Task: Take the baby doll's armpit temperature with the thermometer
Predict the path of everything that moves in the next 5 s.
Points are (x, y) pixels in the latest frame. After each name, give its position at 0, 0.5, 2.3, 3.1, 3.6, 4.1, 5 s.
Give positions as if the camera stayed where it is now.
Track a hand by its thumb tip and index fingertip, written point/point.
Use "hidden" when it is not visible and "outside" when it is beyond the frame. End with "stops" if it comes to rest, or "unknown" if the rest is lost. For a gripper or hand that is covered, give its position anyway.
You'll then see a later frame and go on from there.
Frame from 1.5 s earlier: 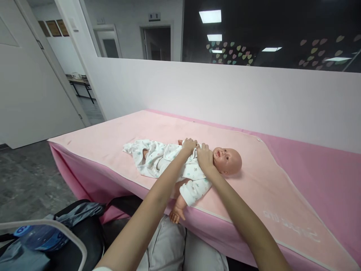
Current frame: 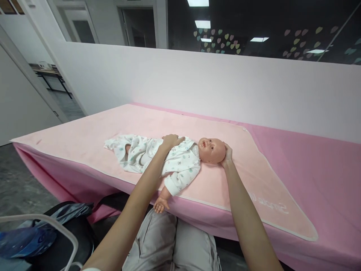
left hand: (184, 138)/(178, 143) (184, 138)/(178, 143) (185, 138)/(178, 143) (185, 138)/(178, 143) (185, 138)/(178, 142) (185, 138)/(178, 143) (189, 152)/(194, 142)
right hand: (224, 142)/(212, 142) (228, 139)/(224, 138) unknown

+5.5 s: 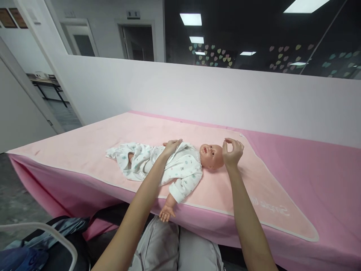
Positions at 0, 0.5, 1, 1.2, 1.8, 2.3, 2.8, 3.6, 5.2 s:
glass thermometer with blue end: hidden hidden (193, 134) (190, 136) (185, 139) (176, 138) (177, 136) (184, 137) (210, 167)
left hand: (182, 139)/(180, 147) (184, 140)/(182, 146) (180, 138)/(181, 137) (178, 138)/(178, 137) (174, 134)/(179, 135) (164, 132)/(179, 137) (166, 132)/(178, 134) (172, 134)/(177, 134) (188, 147)/(189, 142)
right hand: (225, 143)/(224, 140) (190, 147)/(190, 149) (204, 129)/(206, 130) (200, 129)/(202, 130) (197, 144)/(199, 143) (187, 145)/(186, 144) (189, 141)/(189, 141) (196, 139)/(195, 137) (220, 164)/(219, 169)

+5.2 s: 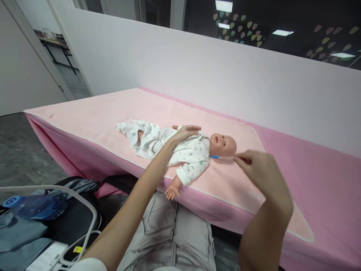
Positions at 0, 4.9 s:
glass thermometer with blue end: (222, 158) (213, 169)

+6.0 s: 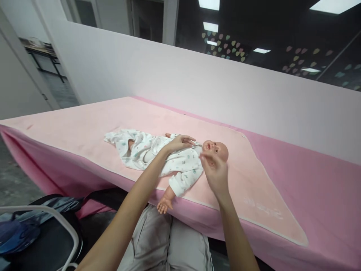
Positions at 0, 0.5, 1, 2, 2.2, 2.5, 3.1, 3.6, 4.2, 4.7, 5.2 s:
left hand: (194, 147)/(196, 141) (192, 146)/(195, 141) (192, 147)/(196, 141) (193, 150)/(197, 143) (193, 145)/(195, 143) (194, 150)/(197, 146) (191, 152)/(197, 144) (192, 149)/(197, 144) (192, 148)/(196, 144) (184, 136)/(185, 133) (179, 153)/(181, 151)
right hand: (202, 160)/(198, 158) (192, 154)/(189, 145) (197, 149)/(195, 146) (196, 151)/(199, 143) (197, 151)/(199, 143) (197, 150)/(197, 144) (197, 151)/(195, 144) (196, 151)/(194, 146) (193, 152)/(190, 146) (189, 152)/(186, 149) (182, 154)/(182, 154)

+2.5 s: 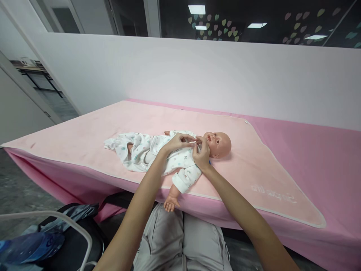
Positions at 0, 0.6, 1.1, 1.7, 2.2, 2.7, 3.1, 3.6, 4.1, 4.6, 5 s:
left hand: (194, 144)/(196, 140) (191, 147)/(197, 138) (191, 144)/(196, 138) (191, 143)/(195, 138) (182, 132)/(182, 128) (178, 150)/(180, 148) (179, 152)/(181, 146) (179, 151)/(181, 144) (179, 153)/(181, 144) (179, 151)/(181, 146) (178, 152)/(182, 142)
right hand: (197, 144)/(196, 138) (197, 144)/(194, 139) (196, 145)/(193, 140) (193, 147)/(189, 141) (189, 147)/(185, 145) (182, 150)/(182, 150) (183, 148)/(182, 149) stops

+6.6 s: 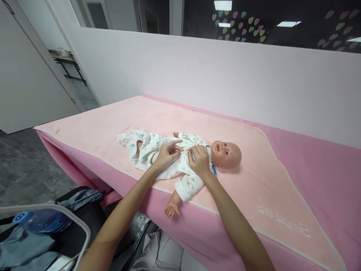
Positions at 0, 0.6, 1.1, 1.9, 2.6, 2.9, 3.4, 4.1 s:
left hand: (182, 152)/(184, 142) (173, 160)/(174, 156) (172, 159)/(173, 157) (171, 159)/(173, 158) (172, 159)/(174, 158) (173, 161)/(175, 156) stops
right hand: (190, 152)/(189, 154) (188, 154)/(185, 153) (189, 155)/(185, 155) (188, 156)/(186, 155) (186, 154)/(186, 155) (187, 155)/(185, 154) (176, 159)/(174, 154) (176, 156)/(177, 158)

